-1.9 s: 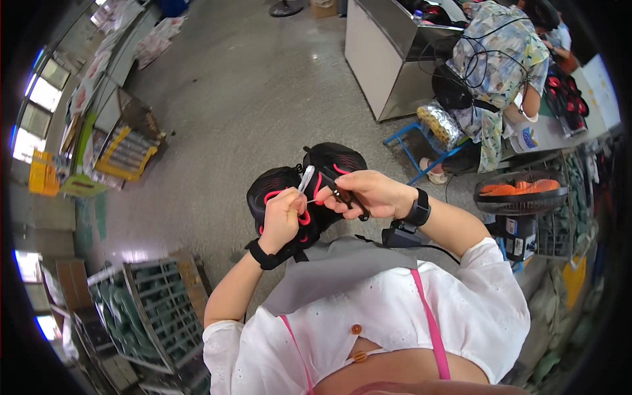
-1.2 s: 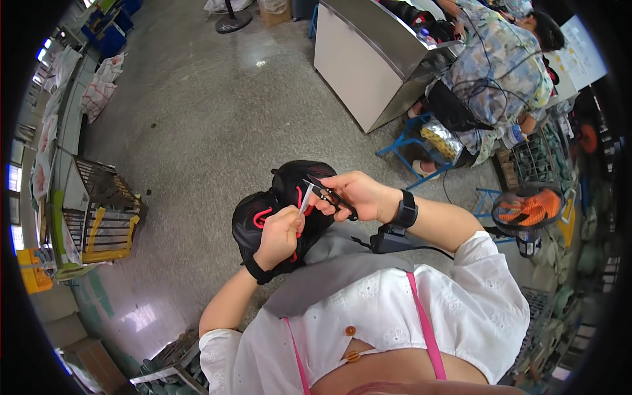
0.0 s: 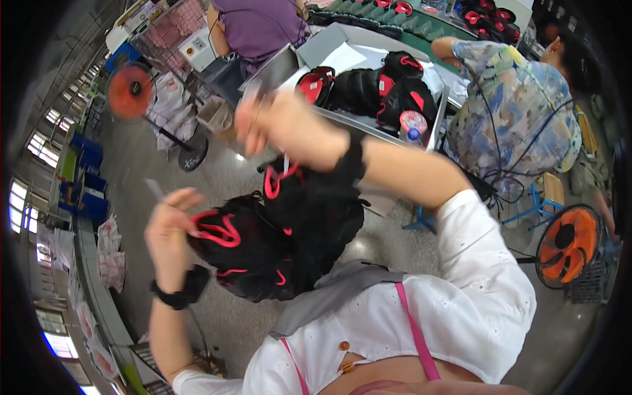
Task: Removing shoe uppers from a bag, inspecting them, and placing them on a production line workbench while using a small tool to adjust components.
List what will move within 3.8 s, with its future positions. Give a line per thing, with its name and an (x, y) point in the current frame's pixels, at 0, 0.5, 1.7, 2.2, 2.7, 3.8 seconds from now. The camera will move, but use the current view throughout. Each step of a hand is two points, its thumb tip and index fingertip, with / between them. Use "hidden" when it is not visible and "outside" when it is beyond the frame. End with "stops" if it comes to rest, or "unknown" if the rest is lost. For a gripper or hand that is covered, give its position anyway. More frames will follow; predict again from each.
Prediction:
black thread snips: (263, 99) hidden (346, 64) (306, 76) (359, 301) outside
bundle of black and red shoe uppers: (281, 227) (258, 31) (351, 56) (354, 66) (354, 66) hidden
white tie strap: (156, 191) hidden (329, 65) (263, 81) (340, 213) outside
left hand: (179, 209)/(188, 225) (144, 5)/(154, 5) (321, 72)/(320, 76) (196, 76)/(203, 81) (316, 105)/(319, 109) outside
right hand: (242, 112)/(245, 132) outside (345, 72)/(343, 67) (302, 86)/(301, 86) (353, 292)/(354, 295) outside

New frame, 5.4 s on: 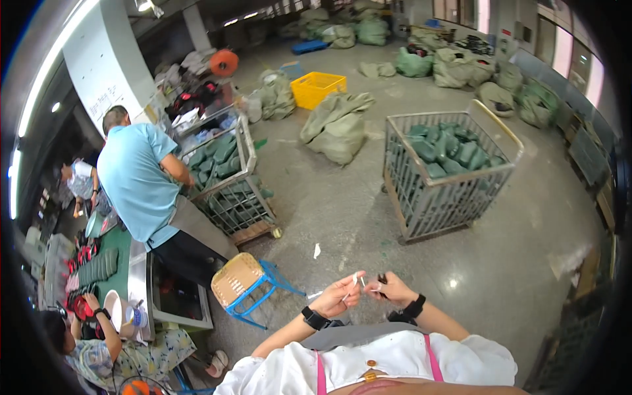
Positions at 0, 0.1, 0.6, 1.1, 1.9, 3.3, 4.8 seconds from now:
black thread snips: (382, 282) (352, 248) (331, 161) (326, 129) (353, 109) (334, 97) hidden
bundle of black and red shoe uppers: hidden hidden hidden hidden hidden (339, 118) (340, 94)
pale green woven sack: (338, 126) (338, 126) (338, 126) (338, 126) (338, 126) (337, 128) (332, 115)
white tie strap: (355, 283) (339, 256) (330, 172) (319, 131) (310, 108) (336, 124) (330, 130)
left hand: (354, 285)/(361, 279) (340, 261)/(342, 248) (325, 172)/(328, 166) (314, 129)/(313, 130) (312, 108)/(310, 107) (348, 119)/(342, 118) (343, 124)/(345, 126)
right hand: (371, 282)/(375, 291) (344, 254)/(355, 253) (327, 166)/(326, 168) (325, 131)/(326, 129) (352, 110)/(354, 111) (335, 97)/(335, 98) (346, 79)/(346, 78)

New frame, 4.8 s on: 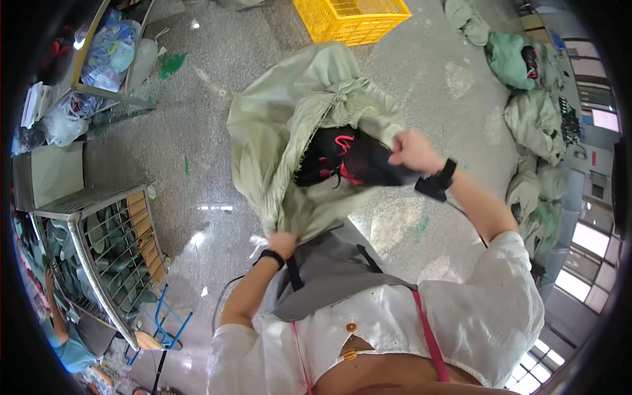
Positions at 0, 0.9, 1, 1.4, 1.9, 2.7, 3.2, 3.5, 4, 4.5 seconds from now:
black thread snips: hidden hidden hidden (387, 149) (149, 302) hidden hidden hidden hidden hidden
bundle of black and red shoe uppers: (346, 160) (361, 261) (350, 245) (249, 238) (204, 286) (64, 259) (51, 183) (36, 149) (51, 161) (51, 148)
pale green woven sack: (306, 138) (288, 107) (288, 107) (288, 107) (288, 107) (288, 107) (288, 107) (288, 107) hidden hidden
white tie strap: (259, 243) (305, 302) (283, 300) (227, 329) (174, 368) (74, 301) (48, 222) (33, 185) (46, 173) (45, 170)
white tie strap: hidden (387, 252) (356, 243) (230, 267) (152, 340) (35, 274) hidden hidden (28, 149) (29, 145)
left hand: (292, 241)/(296, 237) (357, 286)/(351, 271) (321, 272)/(309, 271) (195, 275)/(204, 298) (97, 346)/(114, 349) (42, 268)/(38, 252) (30, 179)/(34, 172) unknown

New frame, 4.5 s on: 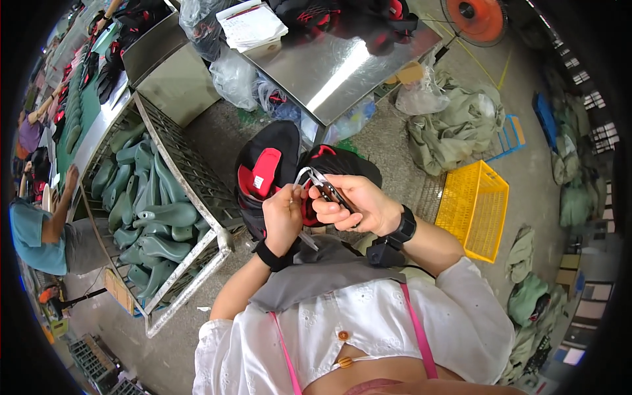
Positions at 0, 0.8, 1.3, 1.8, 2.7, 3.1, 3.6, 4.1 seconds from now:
black thread snips: (333, 194) (328, 143) (300, 112) outside outside hidden outside (122, 13)
bundle of black and red shoe uppers: (296, 188) (296, 182) (285, 152) (183, 71) (105, 40) (79, 60) (82, 43) (103, 50)
white tie strap: (308, 240) (313, 229) (289, 198) (154, 119) (64, 86) (56, 82) (91, 56) hidden
white tie strap: (305, 174) (308, 162) (268, 126) (179, 54) (112, 4) (69, 31) hidden hidden
left hand: (298, 191)/(301, 195) (296, 176)/(298, 183) (265, 144)/(270, 152) (129, 66)/(143, 67) (48, 79)/(53, 82) unknown
right hand: (327, 174)/(318, 195) (345, 136)/(344, 160) (283, 125)/(279, 123) (164, 4)/(166, 10) (108, 6)/(113, 5) unknown

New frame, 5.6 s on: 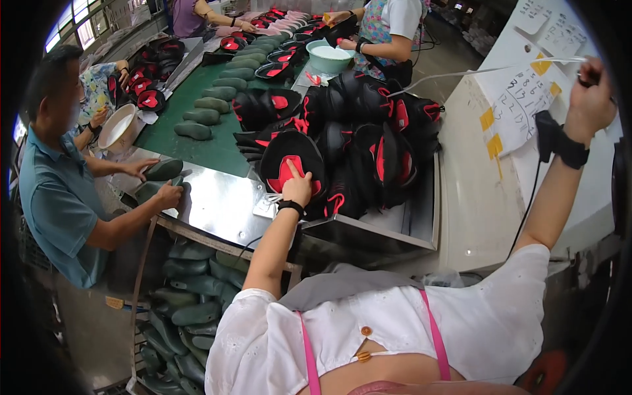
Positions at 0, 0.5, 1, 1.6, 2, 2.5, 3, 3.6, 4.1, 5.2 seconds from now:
black thread snips: (589, 75) (289, 167) (94, 153) (553, 212) (549, 259) (495, 189) (312, 207) (200, 350) outside hidden
bundle of black and red shoe uppers: (321, 133) (296, 180) (309, 180) (312, 133) (329, 126) (316, 149) stops
white tie strap: (267, 204) hidden hidden hidden (278, 169) (263, 216) (238, 314) outside outside hidden
white tie strap: (484, 70) (464, 95) (359, 208) (419, 205) (400, 250) (395, 218) (196, 283) (185, 392) outside hidden
left hand: (306, 181)/(307, 178) (285, 213)/(284, 201) (284, 216)/(266, 197) (258, 196)/(248, 191) (316, 166)/(319, 151) (332, 264)/(324, 263) (152, 276)/(173, 292) outside outside unknown

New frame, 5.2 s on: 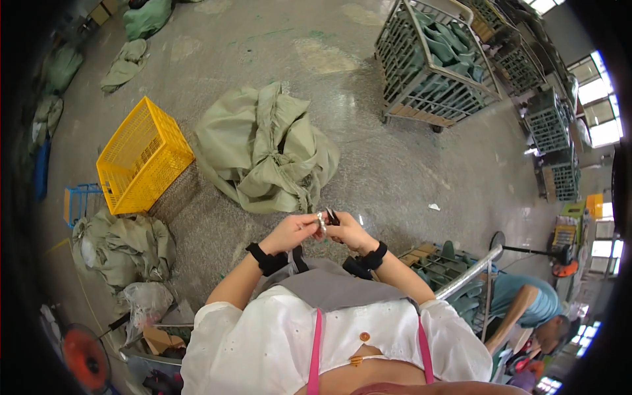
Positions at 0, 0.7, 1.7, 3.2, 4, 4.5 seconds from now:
black thread snips: (333, 219) (324, 116) hidden outside hidden hidden
bundle of black and red shoe uppers: hidden hidden (225, 121) (227, 78) (478, 187) (482, 198)
pale green woven sack: (267, 148) (267, 148) (224, 133) (162, 117) stops
white tie strap: (321, 222) (296, 152) hidden hidden hidden hidden
left hand: (317, 229)/(326, 214) (287, 142)/(284, 141) (153, 129)/(152, 129) (228, 111)/(226, 116) (558, 275)/(553, 270) (524, 207)/(524, 201)
right hand: (324, 228)/(323, 227) (325, 117)/(324, 118) (247, 76)/(246, 73) outside (458, 261)/(452, 284) (370, 233)/(366, 249)

